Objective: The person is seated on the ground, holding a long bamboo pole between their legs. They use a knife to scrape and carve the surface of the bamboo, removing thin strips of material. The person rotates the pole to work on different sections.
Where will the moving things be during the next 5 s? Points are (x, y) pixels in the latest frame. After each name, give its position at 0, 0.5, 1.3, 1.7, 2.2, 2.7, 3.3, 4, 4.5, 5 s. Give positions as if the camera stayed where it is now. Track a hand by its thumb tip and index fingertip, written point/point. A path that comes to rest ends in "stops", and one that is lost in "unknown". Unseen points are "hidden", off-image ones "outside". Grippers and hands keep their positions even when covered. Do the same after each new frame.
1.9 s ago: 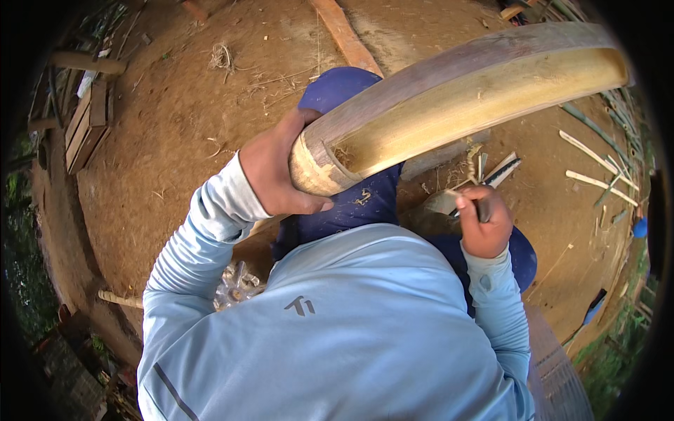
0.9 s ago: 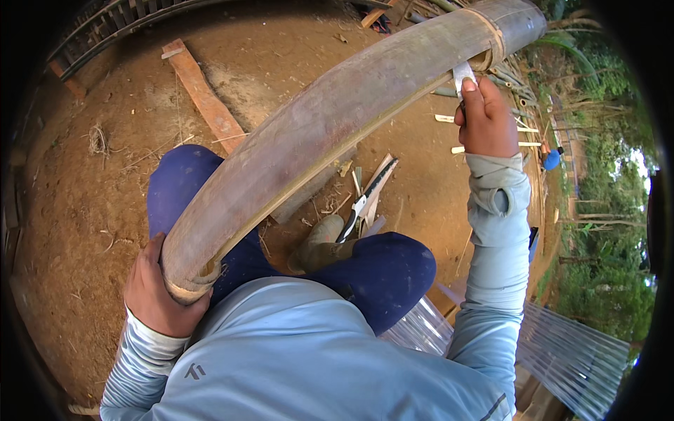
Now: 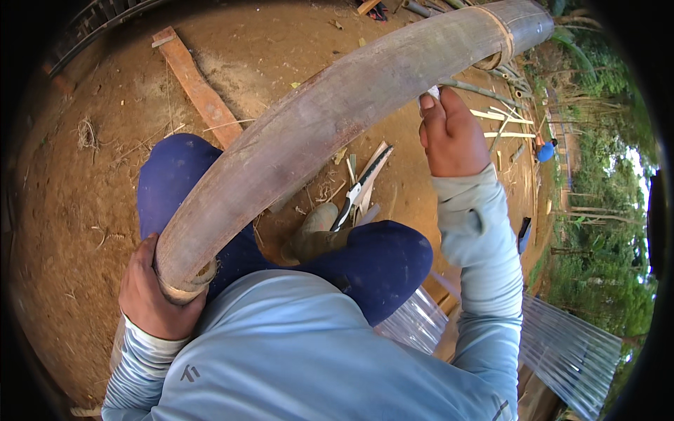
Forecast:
thick bamboo pole with a long slot: (300, 132) (298, 134) (294, 135) (283, 150) (266, 170) (260, 180) (260, 177) (252, 174) (251, 169) (256, 167)
small knife with a dark handle: (433, 97) (453, 85) (357, 158) (354, 164) (299, 207) (262, 242) (242, 256) (325, 229) (270, 242) (303, 239)
left hand: (191, 288)/(148, 231) (193, 285)/(150, 232) (192, 285)/(151, 231) (196, 286)/(153, 231) (198, 282)/(157, 230) (204, 282)/(159, 231) (203, 281)/(160, 232) (194, 283)/(157, 223) (195, 289)/(155, 222) (193, 290)/(153, 224)
right hand: (424, 97)/(424, 109) (442, 80)/(443, 99) (349, 162)/(361, 168) (349, 169)/(354, 169) (291, 217)/(304, 208) (258, 255)/(268, 237) (247, 266)/(255, 254) (296, 239)/(312, 221) (243, 258)/(248, 235) (274, 250)/(276, 247)

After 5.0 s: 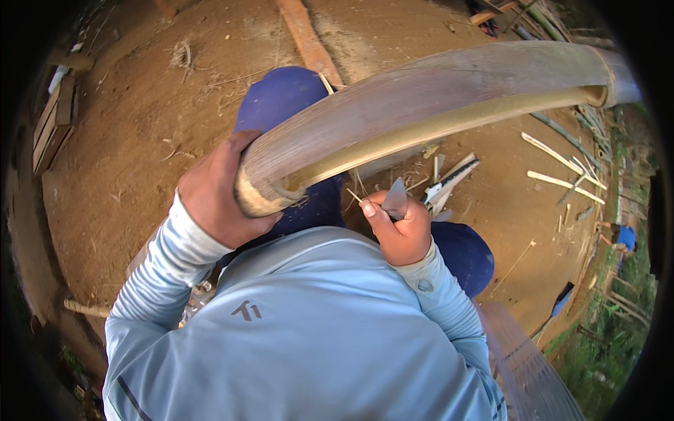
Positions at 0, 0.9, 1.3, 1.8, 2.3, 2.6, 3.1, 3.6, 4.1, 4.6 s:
thick bamboo pole with a long slot: (379, 118) (425, 95) (419, 86) (417, 92) (417, 99) (415, 99) (418, 98) (411, 100) (404, 98) (402, 100)
small knife with a dark handle: (395, 204) (550, 148) (570, 115) (573, 108) (551, 116) (560, 113) (538, 123) (555, 114) (540, 111) (473, 125)
left hand: (266, 214)/(254, 134) (258, 217)/(244, 140) (254, 223)/(234, 140) (252, 229)/(226, 146) (257, 229)/(227, 147) (255, 232)/(226, 148) (258, 230)/(236, 148) (256, 232)/(233, 152) (251, 230)/(229, 150) (260, 226)/(231, 146)
right hand: (364, 204)/(365, 204) (552, 145)/(539, 147) (574, 118)/(565, 133) (576, 111)/(569, 127) (554, 119)/(552, 129) (566, 118)/(561, 125) (545, 128)/(544, 135) (554, 114)/(548, 122) (543, 113)/(541, 117) (478, 136)/(472, 139)

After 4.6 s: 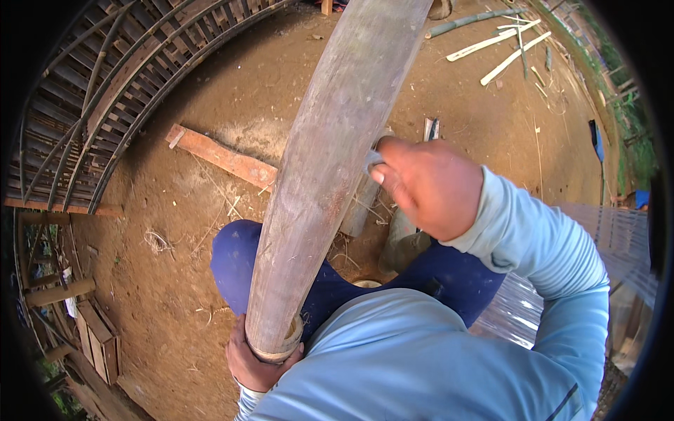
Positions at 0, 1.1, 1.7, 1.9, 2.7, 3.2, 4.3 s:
thick bamboo pole with a long slot: (321, 168) (316, 183) (315, 186) (316, 190) (299, 190) (301, 187) (302, 199)
small knife with a dark handle: (375, 162) (381, 155) (395, 130) (405, 118) (416, 79) (377, 152) (357, 195)
right hand: (385, 170)/(387, 171) (381, 175)/(386, 166) (404, 143)/(406, 139) (400, 150)/(405, 149) (406, 119)/(413, 113) (382, 151)/(385, 146) (365, 207)/(370, 201)

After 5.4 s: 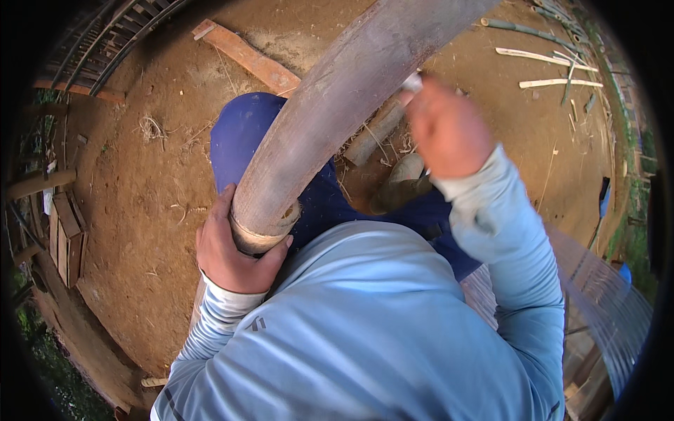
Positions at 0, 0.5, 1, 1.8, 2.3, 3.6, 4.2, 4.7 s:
thick bamboo pole with a long slot: (332, 100) (337, 101) (326, 117) (320, 121) (315, 125) (352, 70) (342, 80) (327, 84)
small knife with a dark handle: (411, 86) (350, 155) (373, 134) (331, 171) (381, 181) (515, 25) (504, 17) (471, 34)
right hand: (397, 100)/(407, 102) (350, 165)/(365, 166) (364, 134)/(376, 137) (334, 177)/(341, 173) (384, 196)/(385, 180) (512, 29)/(514, 41) (502, 12)/(507, 26) (462, 34)/(468, 45)

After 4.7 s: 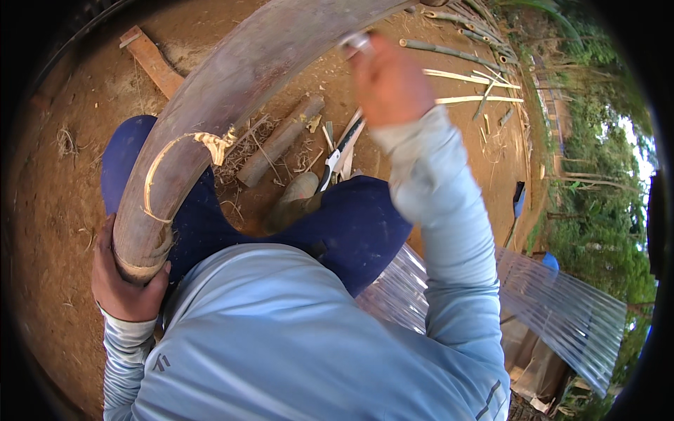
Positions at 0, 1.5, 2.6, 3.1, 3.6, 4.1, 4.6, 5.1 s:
thick bamboo pole with a long slot: (211, 103) (187, 133) (197, 118) (204, 112) stops
small knife with a dark handle: (357, 45) (325, 75) (274, 109) (255, 133) (263, 128) (256, 133) (284, 97) (233, 151)
left hand: (153, 266)/(109, 217) (163, 262)/(114, 210) stops
right hand: (345, 46)/(354, 57) (314, 87)/(319, 88) (273, 120)/(281, 117) (260, 135)/(271, 133) (268, 136)/(278, 133) (256, 144)/(269, 140) (281, 107)/(296, 109) (242, 157)/(254, 151)

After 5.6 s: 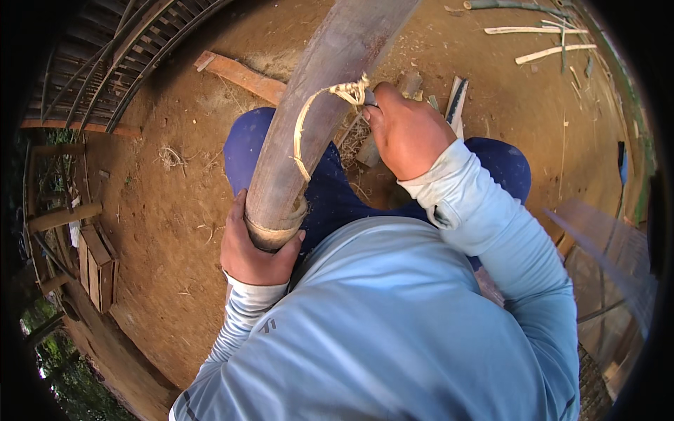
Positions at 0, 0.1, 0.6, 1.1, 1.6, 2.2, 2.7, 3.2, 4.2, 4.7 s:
thick bamboo pole with a long slot: (313, 97) (313, 95) (314, 96) (314, 102) (308, 103) (307, 112) (307, 109) (301, 106) (319, 74) (307, 75)
small knife with a dark handle: (369, 100) (375, 93) (351, 126) (369, 99) (332, 152) (322, 170) (308, 190) (305, 187) (430, 86) (436, 53)
left hand: (296, 232)/(242, 189) (296, 233)/(241, 189) (295, 234)/(242, 191) (296, 234)/(241, 191) (293, 231)/(241, 190) (296, 237)/(242, 193) (294, 231)/(239, 188) (291, 231)/(237, 189) (274, 234)/(238, 172) (264, 239)/(246, 171)
right hand: (375, 108)/(382, 111) (378, 100)/(383, 101) (358, 136)/(368, 133) (360, 117)/(373, 119) (343, 161)/(354, 155) (331, 182)/(342, 178) (323, 196)/(327, 189) (318, 197)/(326, 187) (424, 79)/(420, 86) (434, 43)/(420, 38)

